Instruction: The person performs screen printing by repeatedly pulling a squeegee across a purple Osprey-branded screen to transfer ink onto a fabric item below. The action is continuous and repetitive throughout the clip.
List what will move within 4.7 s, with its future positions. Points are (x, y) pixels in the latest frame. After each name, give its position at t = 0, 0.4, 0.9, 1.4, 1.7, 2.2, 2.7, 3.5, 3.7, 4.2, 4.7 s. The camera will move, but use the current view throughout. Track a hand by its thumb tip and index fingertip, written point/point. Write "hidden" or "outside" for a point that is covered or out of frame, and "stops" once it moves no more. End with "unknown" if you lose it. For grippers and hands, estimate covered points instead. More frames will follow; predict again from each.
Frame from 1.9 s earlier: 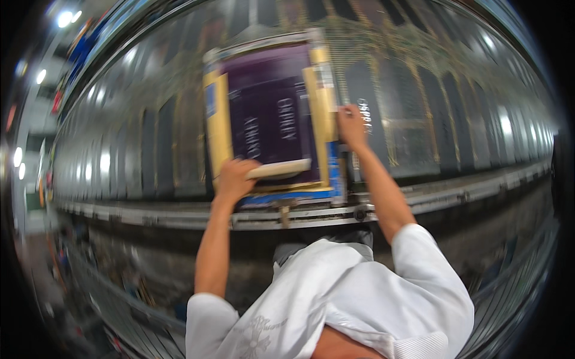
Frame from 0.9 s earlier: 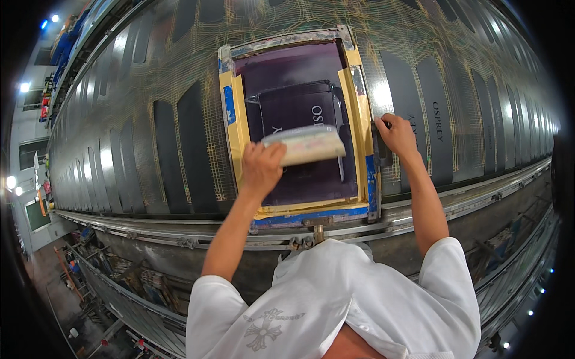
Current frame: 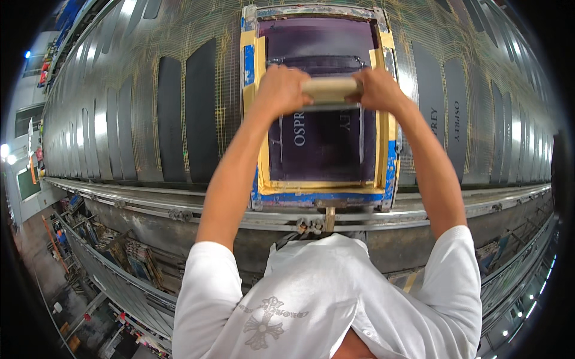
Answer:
purple Osprey printing screen frame: (319, 112) (319, 112) (319, 112) (319, 112) (318, 104) (257, 102) (207, 104) (195, 113) stops
wooden squeegee: (323, 89) (324, 135) (319, 52) (324, 162) (329, 164) (256, 158) (192, 186) (187, 77) (191, 69) (190, 157) (191, 64)
left hand: (309, 101)/(305, 88) (307, 141)/(307, 132) (306, 63)/(302, 51) (307, 165)/(310, 156) (304, 171)/(308, 159) (233, 165)/(236, 156) (176, 193)/(178, 185) (177, 89)/(176, 80) (180, 82)/(179, 71) (181, 161)/(180, 155) (180, 78)/(179, 67)
right hand: (352, 101)/(356, 92) (356, 142)/(358, 134) (346, 63)/(346, 52) (346, 174)/(352, 153) (406, 98)/(409, 102) (350, 88)/(351, 91) (272, 87)/(279, 90) (195, 83)/(207, 68) (209, 72)/(214, 62) (212, 161)/(213, 153) (208, 69)/(212, 58)

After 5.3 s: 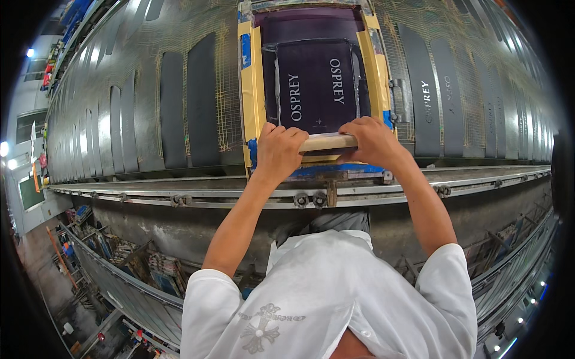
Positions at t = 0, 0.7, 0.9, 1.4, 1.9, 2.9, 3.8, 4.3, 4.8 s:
purple Osprey printing screen frame: (315, 88) (284, 87) (220, 96) (212, 102) (193, 104) (193, 104) (193, 104) (200, 106) (131, 125)
wooden squeegee: (320, 143) (287, 146) (214, 150) (191, 172) (185, 83) (186, 113) (191, 152) (194, 158) (126, 165)
left hand: (303, 150)/(305, 139) (258, 156)/(264, 144) (197, 157)/(198, 148) (176, 177)/(179, 171) (171, 92)/(171, 84) (175, 121)/(173, 114) (180, 157)/(179, 151) (179, 166)/(180, 158) (119, 171)/(118, 164)
right hand: (343, 149)/(342, 134) (373, 63)/(378, 70) (290, 71)/(297, 75) (262, 79)/(271, 82) (188, 68)/(204, 55) (204, 114)/(205, 106) (206, 155)/(210, 143) (271, 77)/(274, 86) (164, 101)/(171, 106)

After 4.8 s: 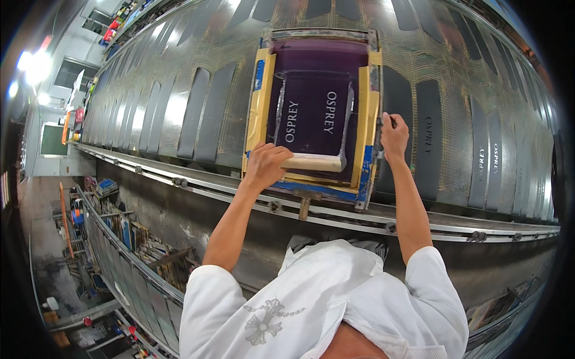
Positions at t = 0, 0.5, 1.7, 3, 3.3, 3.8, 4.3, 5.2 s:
purple Osprey printing screen frame: (314, 115) (312, 116) (304, 115) (304, 115) (311, 118) (237, 109) (225, 109) (217, 110)
wooden squeegee: (306, 162) (297, 177) (300, 160) (299, 159) (304, 163) (224, 147) (201, 164) (217, 78)
left hand: (284, 165)/(291, 156) (274, 181)/(283, 170) (285, 160)/(287, 155) (281, 161)/(286, 153) (278, 164)/(284, 156) (211, 150)/(213, 142) (190, 166)/(192, 159) (208, 85)/(209, 77)
right hand: (385, 115)/(384, 122) (380, 117)/(380, 122) (322, 166)/(320, 160) (316, 159)/(323, 149) (383, 115)/(387, 122) (300, 99)/(306, 105) (270, 99)/(276, 105) (224, 81)/(234, 73)

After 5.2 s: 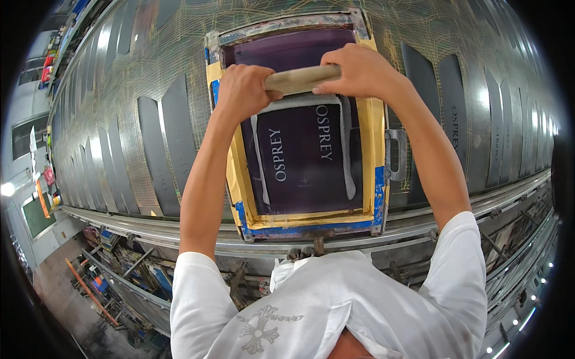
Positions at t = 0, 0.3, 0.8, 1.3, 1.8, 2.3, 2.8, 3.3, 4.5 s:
purple Osprey printing screen frame: (297, 130) (297, 130) (297, 130) (297, 130) (297, 130) (298, 135) (173, 157) (185, 149) (161, 169)
wooden squeegee: (296, 82) (301, 114) (304, 127) (293, 70) (315, 198) (305, 201) (184, 209) (187, 203) (185, 208)
left hand: (278, 96)/(272, 80) (286, 128)/(280, 120) (283, 140)/(280, 130) (277, 86)/(273, 72) (286, 205)/(293, 198) (276, 209)/(282, 201) (173, 216)/(171, 211) (173, 207)/(174, 201) (173, 207)/(172, 204)
right hand: (324, 89)/(330, 71) (328, 124)/(336, 112) (332, 133)/(337, 123) (321, 81)/(325, 69) (342, 184)/(346, 168) (397, 104)/(400, 110) (241, 122)/(251, 124) (248, 126)/(258, 129) (204, 206)/(199, 198)

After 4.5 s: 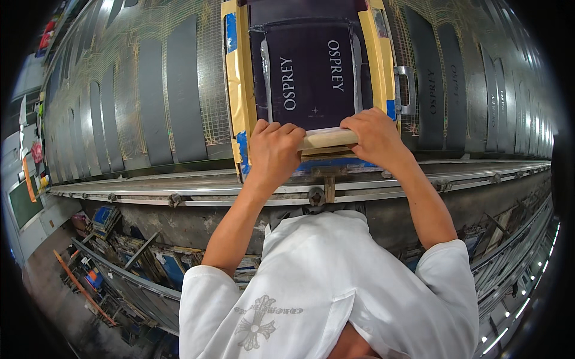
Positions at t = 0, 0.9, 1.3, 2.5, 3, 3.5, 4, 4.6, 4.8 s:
purple Osprey printing screen frame: (311, 74) (311, 74) (309, 76) (169, 95) stops
wooden squeegee: (319, 140) (316, 64) (324, 135) (183, 169) (165, 79) (170, 54) (173, 115) (172, 60) (181, 137)
left hand: (293, 140)/(299, 133) (297, 75)/(295, 60) (295, 147)/(302, 133) (168, 179)/(167, 169) (150, 93)/(151, 84) (161, 68)/(159, 57) (162, 126)/(158, 119) (162, 76)/(158, 65) (168, 142)/(164, 135)
right hand: (349, 137)/(346, 125) (343, 76)/(343, 63) (388, 72)/(392, 64) (255, 57)/(264, 60) (194, 54)/(209, 44) (192, 56)/(196, 45) (194, 111)/(194, 104) (191, 65)/(195, 53) (198, 133)/(197, 124)

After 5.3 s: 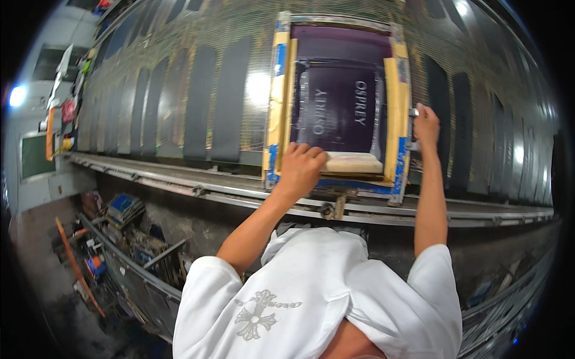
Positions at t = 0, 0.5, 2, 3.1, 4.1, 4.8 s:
purple Osprey printing screen frame: (340, 105) (248, 95) (230, 100) (230, 100) (233, 99) (156, 102)
wooden squeegee: (343, 162) (237, 146) (222, 70) (226, 53) (215, 147) (142, 144)
left hand: (315, 169)/(325, 157) (220, 154)/(223, 143) (207, 78)/(207, 69) (214, 65)/(215, 55) (198, 151)/(201, 143) (135, 150)/(134, 143)
right hand: (418, 105)/(416, 111) (325, 84)/(327, 90) (230, 63)/(243, 55) (242, 61)/(246, 52) (304, 84)/(309, 92) (189, 87)/(197, 89)

